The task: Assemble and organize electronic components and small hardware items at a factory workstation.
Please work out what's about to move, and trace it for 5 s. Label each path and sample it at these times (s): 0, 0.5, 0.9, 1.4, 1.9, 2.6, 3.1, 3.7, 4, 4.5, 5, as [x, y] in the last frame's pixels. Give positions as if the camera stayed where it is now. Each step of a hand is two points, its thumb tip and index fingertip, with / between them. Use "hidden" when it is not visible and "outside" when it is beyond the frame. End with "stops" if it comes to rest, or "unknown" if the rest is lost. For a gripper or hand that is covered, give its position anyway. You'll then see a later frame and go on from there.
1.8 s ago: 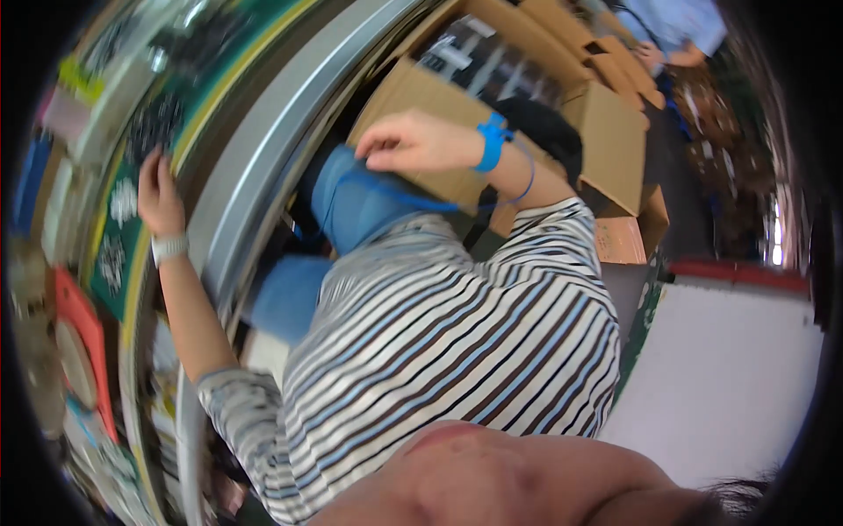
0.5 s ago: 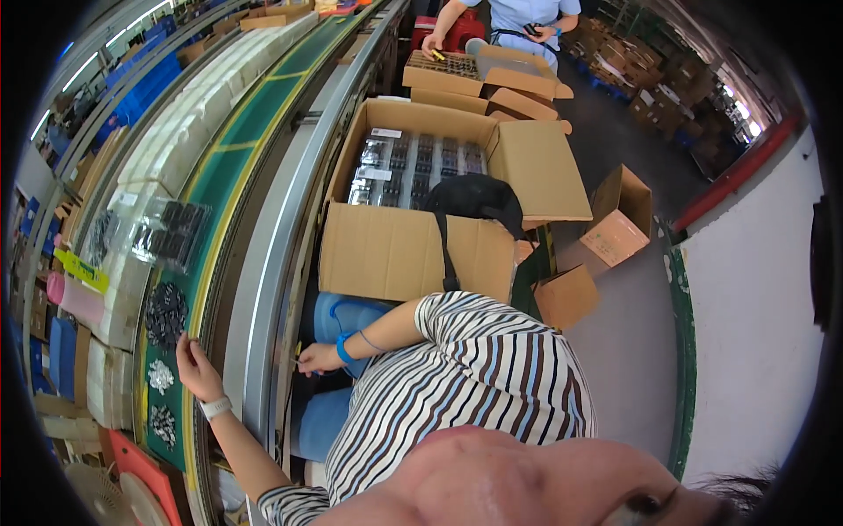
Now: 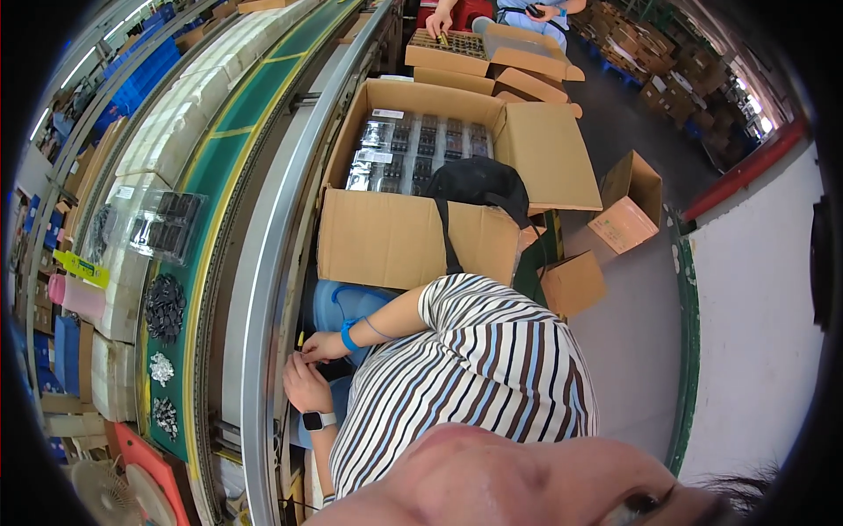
yellow utility knife: hidden hidden hidden hidden hidden [148, 388] [164, 381] [194, 367] [216, 357] [234, 262] [431, 89]
left hand: [310, 362]/[297, 352] [300, 359]/[295, 355] [299, 358]/[296, 356] [300, 358]/[298, 357] [309, 381]/[292, 367] [146, 394]/[139, 386] [145, 392]/[147, 390] [137, 378]/[133, 370] [232, 369]/[219, 354] [233, 349]/[219, 339] [286, 325]/[279, 314]
right hand: [303, 361]/[311, 365] [306, 362]/[313, 365] [305, 362]/[314, 366] [306, 360]/[311, 362] [318, 365]/[318, 357] [279, 387]/[279, 384] [279, 383]/[285, 385] [276, 376]/[277, 382] [226, 339]/[229, 361] [232, 262]/[233, 272] [421, 97]/[429, 102]

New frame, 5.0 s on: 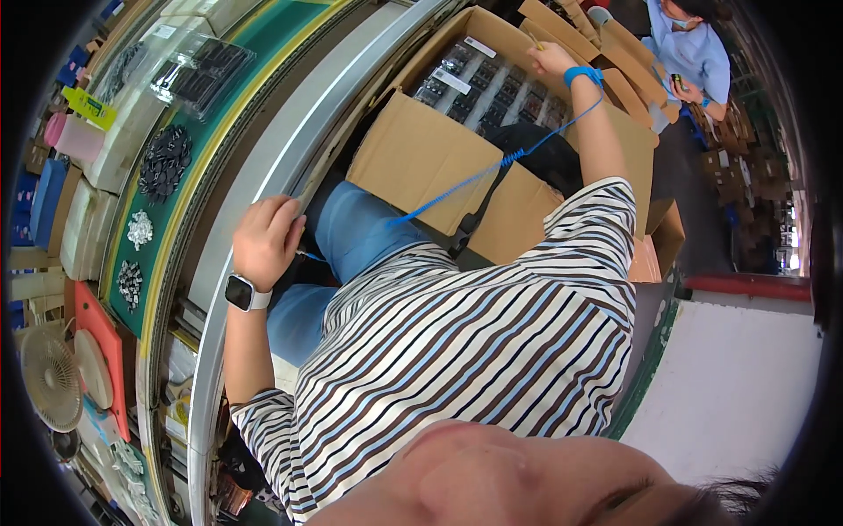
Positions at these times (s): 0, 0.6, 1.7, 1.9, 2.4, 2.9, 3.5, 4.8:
yellow utility knife: [537, 47] [510, 73] [509, 70] [509, 66] [517, 64] [524, 66] [438, 15] [203, 180]
left hand: [298, 219]/[295, 206] [369, 189]/[371, 170] [397, 206]/[406, 166] [396, 203]/[407, 164] [401, 199]/[412, 162] [399, 194]/[409, 161] [328, 187]/[332, 149] [223, 222]/[216, 230]
right hand: [524, 49]/[529, 58] [513, 77]/[515, 77] [503, 70]/[513, 78] [503, 66]/[513, 75] [506, 67]/[515, 74] [512, 68]/[518, 71] [426, 21]/[431, 19] [205, 197]/[206, 200]

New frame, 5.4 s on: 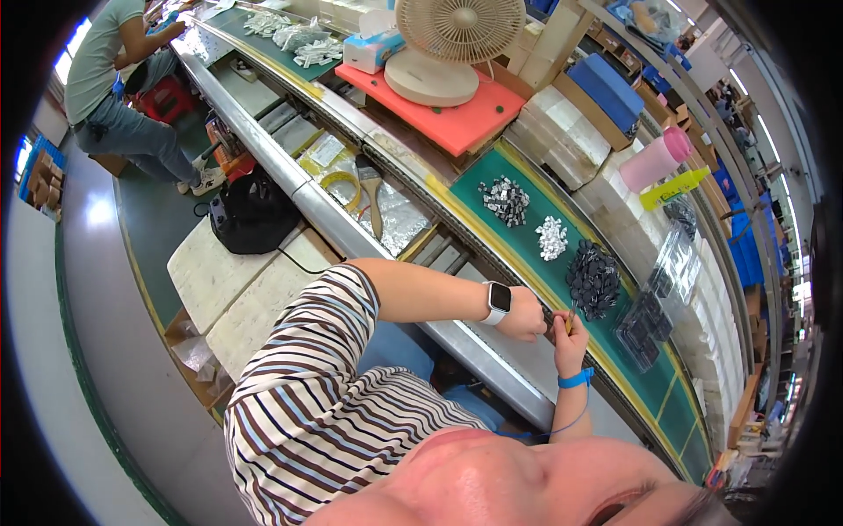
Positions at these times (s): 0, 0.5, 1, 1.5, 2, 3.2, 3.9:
yellow utility knife: [569, 321] [575, 322] [578, 321] [601, 319] [609, 324] [589, 294] [591, 294]
left hand: [529, 340]/[525, 328] [533, 337]/[529, 324] [539, 334]/[537, 321] [544, 329]/[541, 317] [539, 332]/[539, 321] [523, 313]/[533, 308] [526, 311]/[535, 304]
right hand: [556, 318]/[552, 316] [570, 316]/[574, 310] [574, 320]/[579, 308] [604, 308]/[600, 308] [604, 310]/[601, 309] [576, 293]/[575, 300] [579, 292]/[579, 301]

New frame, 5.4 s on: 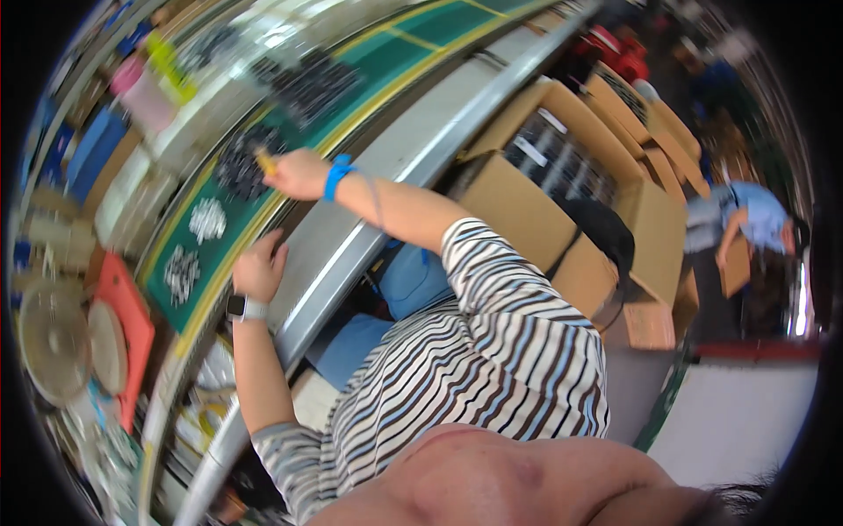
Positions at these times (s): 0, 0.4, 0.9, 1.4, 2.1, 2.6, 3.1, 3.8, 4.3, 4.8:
yellow utility knife: [266, 163] [276, 149] [281, 152] [286, 147] [293, 92] [339, 56] [340, 55] [354, 59] [347, 58] [344, 57]
right hand: [264, 181]/[276, 175] [267, 174]/[276, 170] [269, 176]/[276, 173] [270, 172]/[277, 170] [293, 109]/[309, 71] [326, 75]/[359, 54] [333, 62]/[358, 40] [346, 67]/[364, 68] [340, 65]/[353, 70] [333, 67]/[348, 71]

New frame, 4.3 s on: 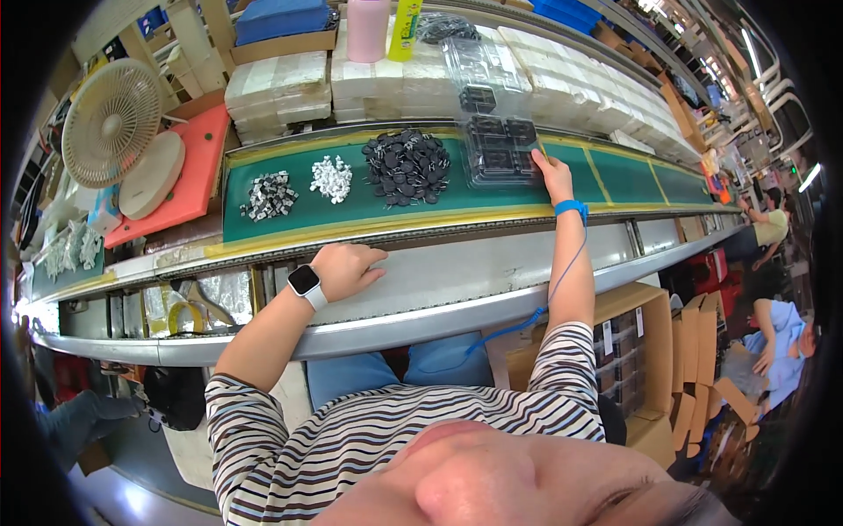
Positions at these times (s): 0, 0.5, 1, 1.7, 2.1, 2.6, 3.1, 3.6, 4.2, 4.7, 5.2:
yellow utility knife: [541, 149] [539, 145] [591, 157] [526, 149] [525, 159] [599, 161] [619, 156] [545, 146] [521, 146] stops
clear plastic clamshell tray of black components: [493, 118] [489, 120] [539, 126] [561, 129] [567, 132] [561, 131] [562, 120] [558, 130] stops
right hand: [534, 150]/[536, 161] [526, 146]/[531, 158] [574, 152]/[574, 156] [528, 152]/[549, 144] [539, 164]/[547, 142] [594, 166]/[598, 167] [611, 151]/[610, 147] [546, 151]/[549, 146] [537, 153]/[538, 154] [536, 153]/[536, 151] [530, 159]/[538, 152]

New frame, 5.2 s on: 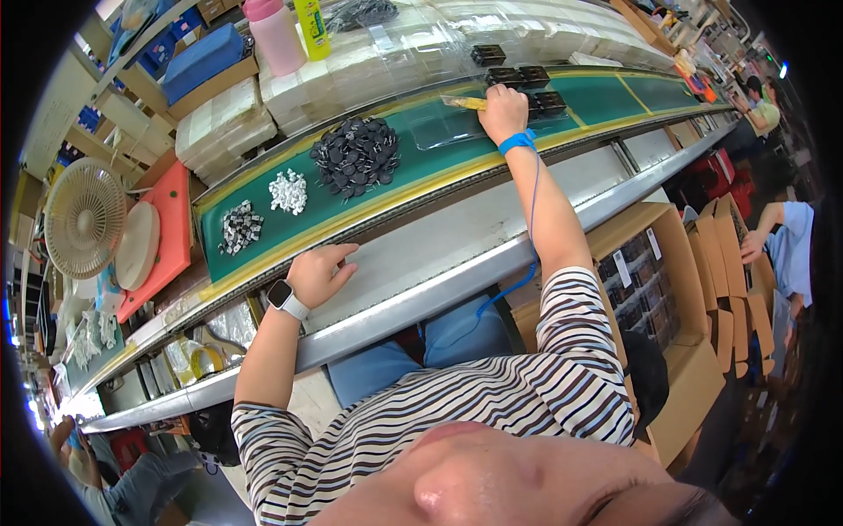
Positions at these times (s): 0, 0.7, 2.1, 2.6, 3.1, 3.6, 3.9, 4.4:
yellow utility knife: [468, 103] [493, 91] [411, 143] [408, 147] [407, 147] stops
clear plastic clamshell tray of black components: [501, 71] [490, 69] [464, 90] stops
left hand: [353, 268]/[356, 248] [364, 265]/[363, 247] [374, 257]/[365, 248] [376, 258]/[368, 248] stops
right hand: [485, 107]/[491, 98] [495, 92]/[499, 84] [387, 149]/[400, 147] [387, 156]/[400, 155] [385, 158]/[398, 159] stops

